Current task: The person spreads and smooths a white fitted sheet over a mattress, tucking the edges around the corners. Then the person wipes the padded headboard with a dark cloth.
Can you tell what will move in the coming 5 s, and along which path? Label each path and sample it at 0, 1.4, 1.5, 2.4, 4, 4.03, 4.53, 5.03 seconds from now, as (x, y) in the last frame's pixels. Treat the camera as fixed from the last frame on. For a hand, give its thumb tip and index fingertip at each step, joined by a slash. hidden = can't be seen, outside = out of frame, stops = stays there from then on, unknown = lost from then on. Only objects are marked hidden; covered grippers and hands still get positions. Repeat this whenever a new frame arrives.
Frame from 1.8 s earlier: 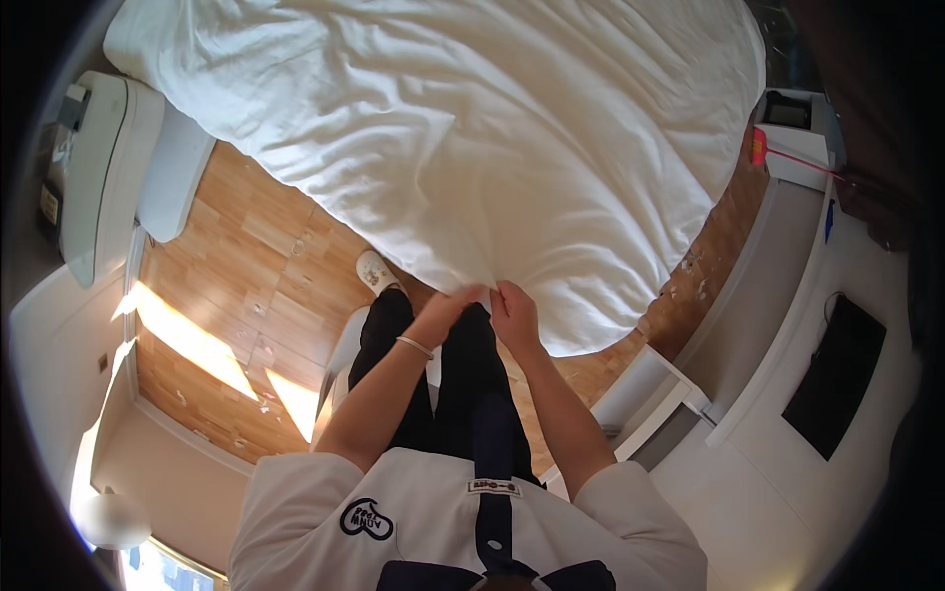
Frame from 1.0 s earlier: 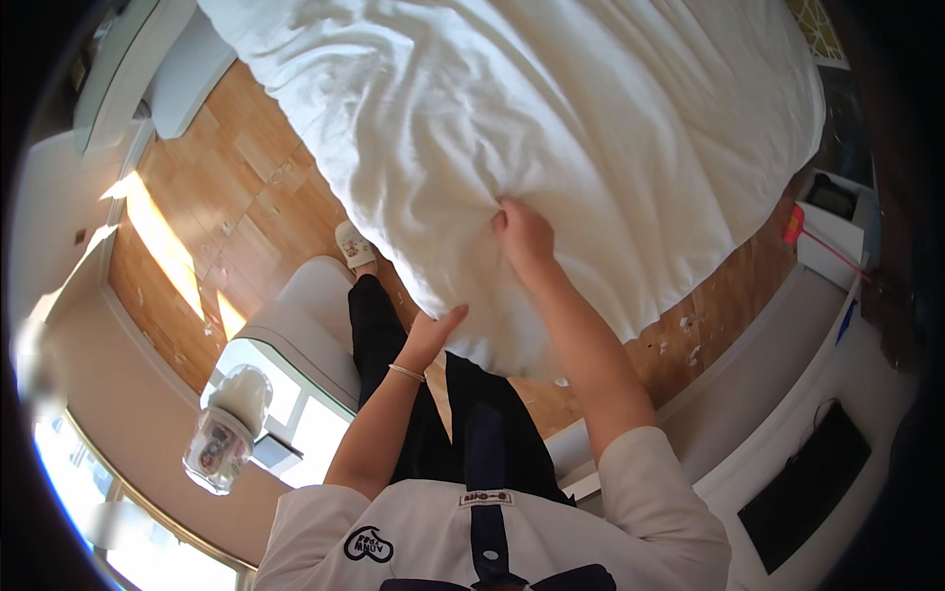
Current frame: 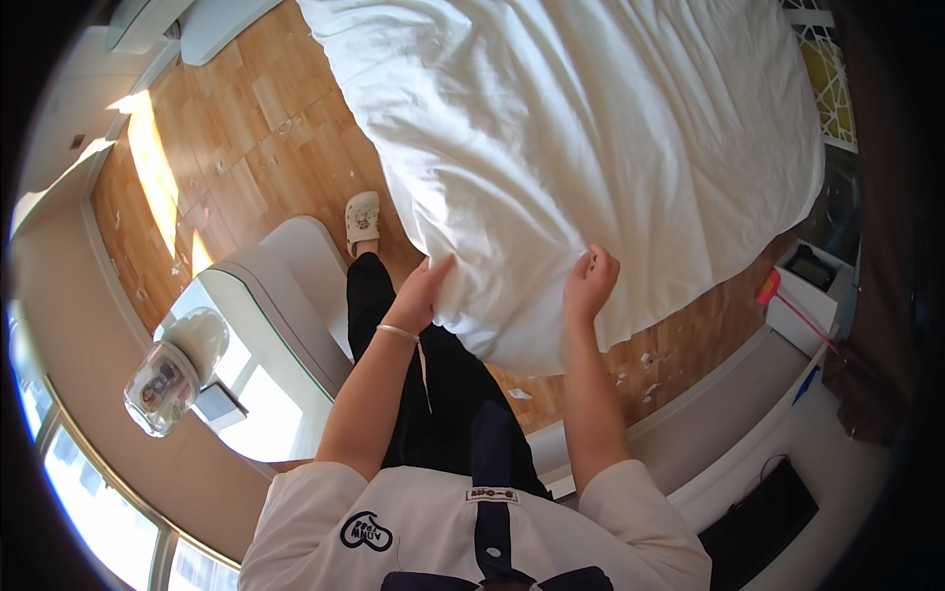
white duvet: (576, 148) (531, 123) (522, 118) (528, 92) (549, 162) (550, 171) (569, 229) (589, 265)
left hand: (452, 257)/(461, 255) (373, 281)/(394, 280) (366, 279)/(387, 280) (387, 260)/(389, 249) (432, 311)/(448, 307) (436, 317)/(454, 312) (516, 404)/(508, 377) (537, 403)/(533, 384)
right hand: (589, 252)/(593, 250) (403, 231)/(413, 229) (406, 227)/(414, 227) (450, 217)/(470, 191) (481, 363)/(494, 339) (487, 358)/(498, 336) (555, 359)/(543, 358) (554, 369)/(551, 356)

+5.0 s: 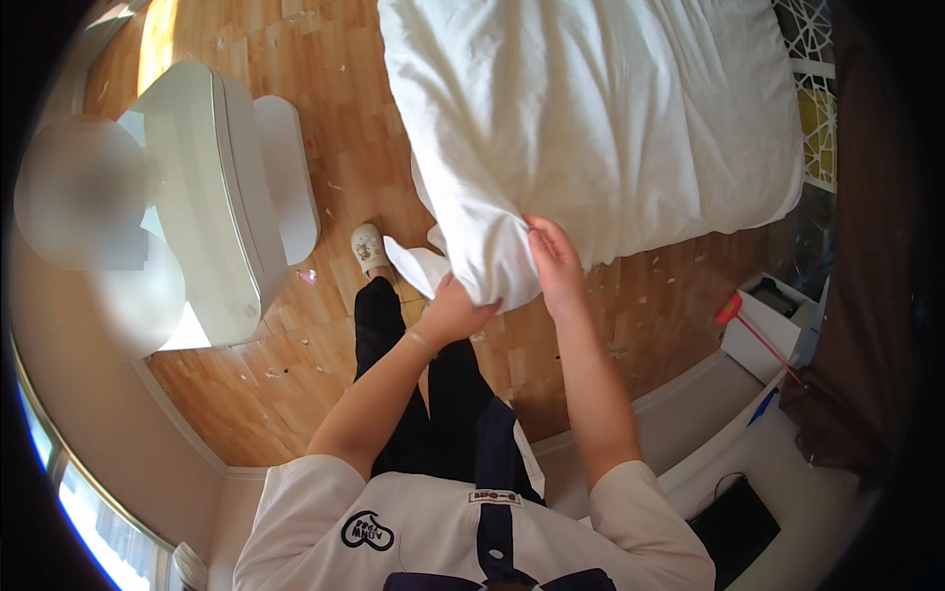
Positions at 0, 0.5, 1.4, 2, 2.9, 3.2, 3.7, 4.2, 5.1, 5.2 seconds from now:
white duvet: (583, 118) (597, 150) (588, 188) (586, 261) (648, 272) (680, 307) (697, 304) (656, 235) (749, 255) (754, 233)
left hand: (497, 302)/(493, 280) (502, 368)/(500, 351) (455, 372)/(458, 355) (481, 431)/(485, 413) (438, 429)/(449, 407) (491, 466)/(499, 430) (440, 468)/(466, 435) (413, 441)/(414, 410) (557, 436)/(579, 403) (579, 411)/(598, 383)
right hand: (531, 234)/(526, 224) (543, 291)/(521, 280) (516, 322)/(492, 307) (524, 407)/(516, 385) (541, 392)/(536, 382) (561, 392)/(560, 387) (569, 416)/(558, 409) (549, 414)/(536, 402) (649, 350)/(644, 330) (649, 357)/(644, 335)

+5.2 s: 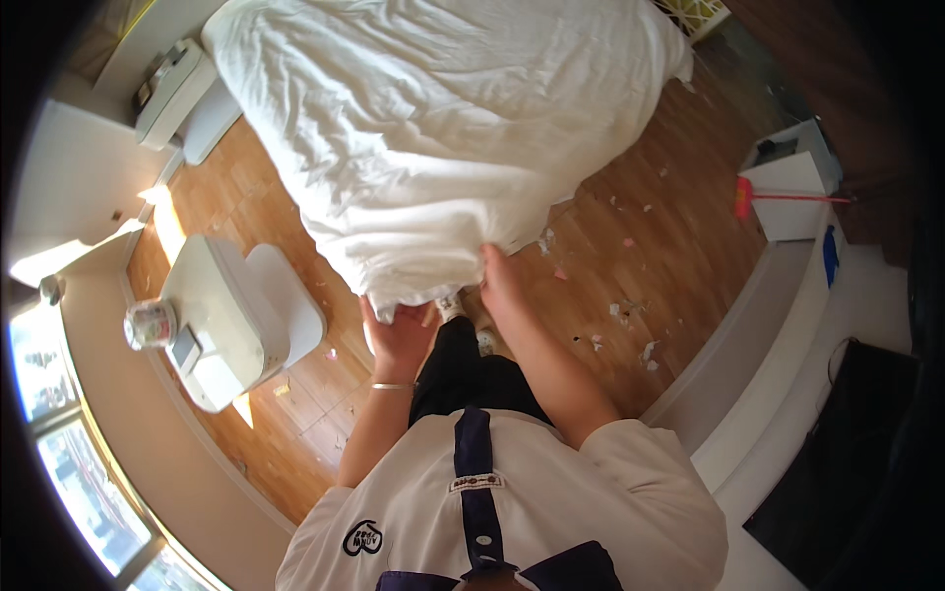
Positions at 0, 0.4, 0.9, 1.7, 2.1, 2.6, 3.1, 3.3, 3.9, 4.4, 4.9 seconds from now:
white duvet: (436, 103) (463, 70) (479, 43) (496, 58) (498, 75) (509, 78) (504, 72) (522, 67) (549, 83) (532, 73) (544, 62)
left hand: (373, 296)/(406, 280) (451, 237)/(462, 228) (421, 206)/(429, 195) (420, 223)/(431, 207) (449, 251)/(460, 235) (444, 285)/(444, 264) (521, 261)/(530, 248) (516, 247)/(522, 231) (512, 246)/(519, 231) (511, 240)/(520, 230) (593, 165)/(604, 162)
right hand: (483, 248)/(481, 238) (523, 236)/(514, 221) (516, 157)/(505, 152) (534, 170)/(523, 166) (564, 237)/(563, 226) (534, 202)/(522, 205) (557, 255)/(547, 246) (564, 202)/(545, 202) (608, 199)/(593, 199) (599, 143)/(582, 148) (623, 156)/(607, 160)

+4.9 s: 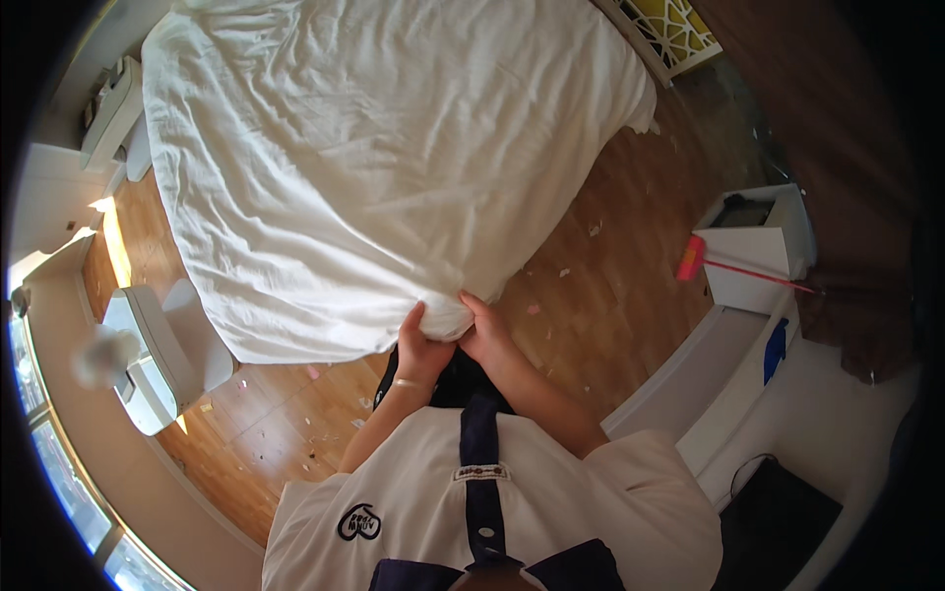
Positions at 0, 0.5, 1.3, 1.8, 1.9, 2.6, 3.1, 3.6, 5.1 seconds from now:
white duvet: (384, 155) (430, 131) (441, 145) (474, 130) (465, 112) (486, 65) (512, 65) (563, 69) (597, 44)
left hand: (418, 301)/(441, 289) (406, 323)/(418, 305) (454, 301)/(465, 280) (523, 246)/(535, 239) (548, 229)/(557, 222) (542, 181)/(552, 180) (581, 178)/(589, 175) (627, 165)/(625, 162) (670, 147)/(671, 148)
right hand: (463, 287)/(452, 281) (538, 194)/(519, 192) (544, 197)/(529, 203) (577, 221)/(562, 223) (574, 223)/(560, 225) (608, 144)/(592, 147) (639, 139)/(625, 140) (656, 152)/(639, 151) (673, 132)/(658, 130)

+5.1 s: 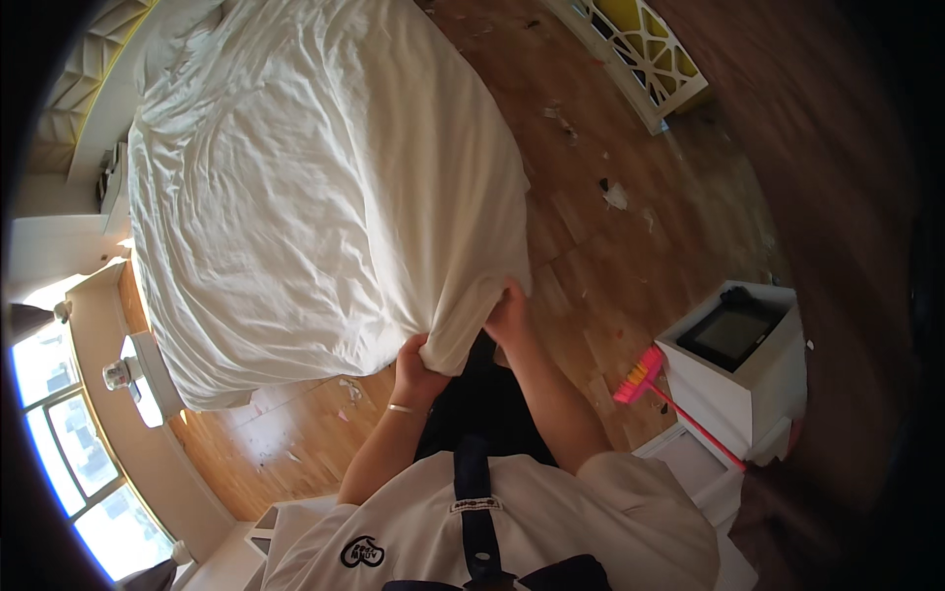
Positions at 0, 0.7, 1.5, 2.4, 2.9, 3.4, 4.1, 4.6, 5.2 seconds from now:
white duvet: (317, 199) (360, 149) (380, 131) (374, 113) (350, 92) (355, 49) (312, 27) (304, 32) (301, 7)
left hand: (431, 334)/(456, 324) (562, 237)/(533, 225) (589, 217)/(557, 214) (615, 126)/(598, 128) (544, 90)/(534, 85) (497, 5)/(464, 6) outside outside outside
right hand: (501, 279)/(482, 274) (542, 298)/(542, 287) (608, 207)/(600, 206) (562, 80)/(546, 73) (512, 71)/(512, 81) (482, 13)/(470, 23) outside outside outside

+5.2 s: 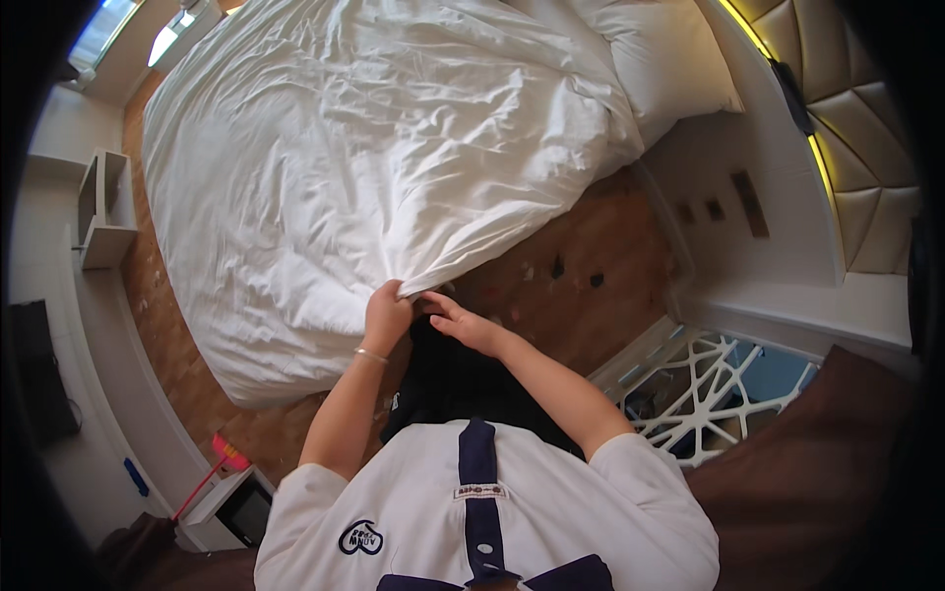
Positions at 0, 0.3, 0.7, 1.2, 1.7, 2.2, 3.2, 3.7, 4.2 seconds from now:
white duvet: (369, 170) (374, 140) (411, 94) (452, 74) (429, 105) (481, 74) (448, 119) (447, 108) (412, 100)
left hand: (403, 299)/(405, 288) (444, 266)/(434, 262) (503, 181)/(497, 184) (552, 137)/(546, 142) (503, 117)/(506, 120) (538, 133)/(534, 130) (548, 179)/(544, 181) (533, 94)/(520, 97) (503, 77)/(502, 84)
right hand: (434, 317)/(426, 294) (486, 243)/(483, 239) (566, 163)/(577, 157) (605, 142)/(607, 139) (586, 175)/(586, 149) (627, 142)/(630, 139) (610, 181)/(607, 176) (599, 199)/(592, 198) (517, 114)/(528, 95)

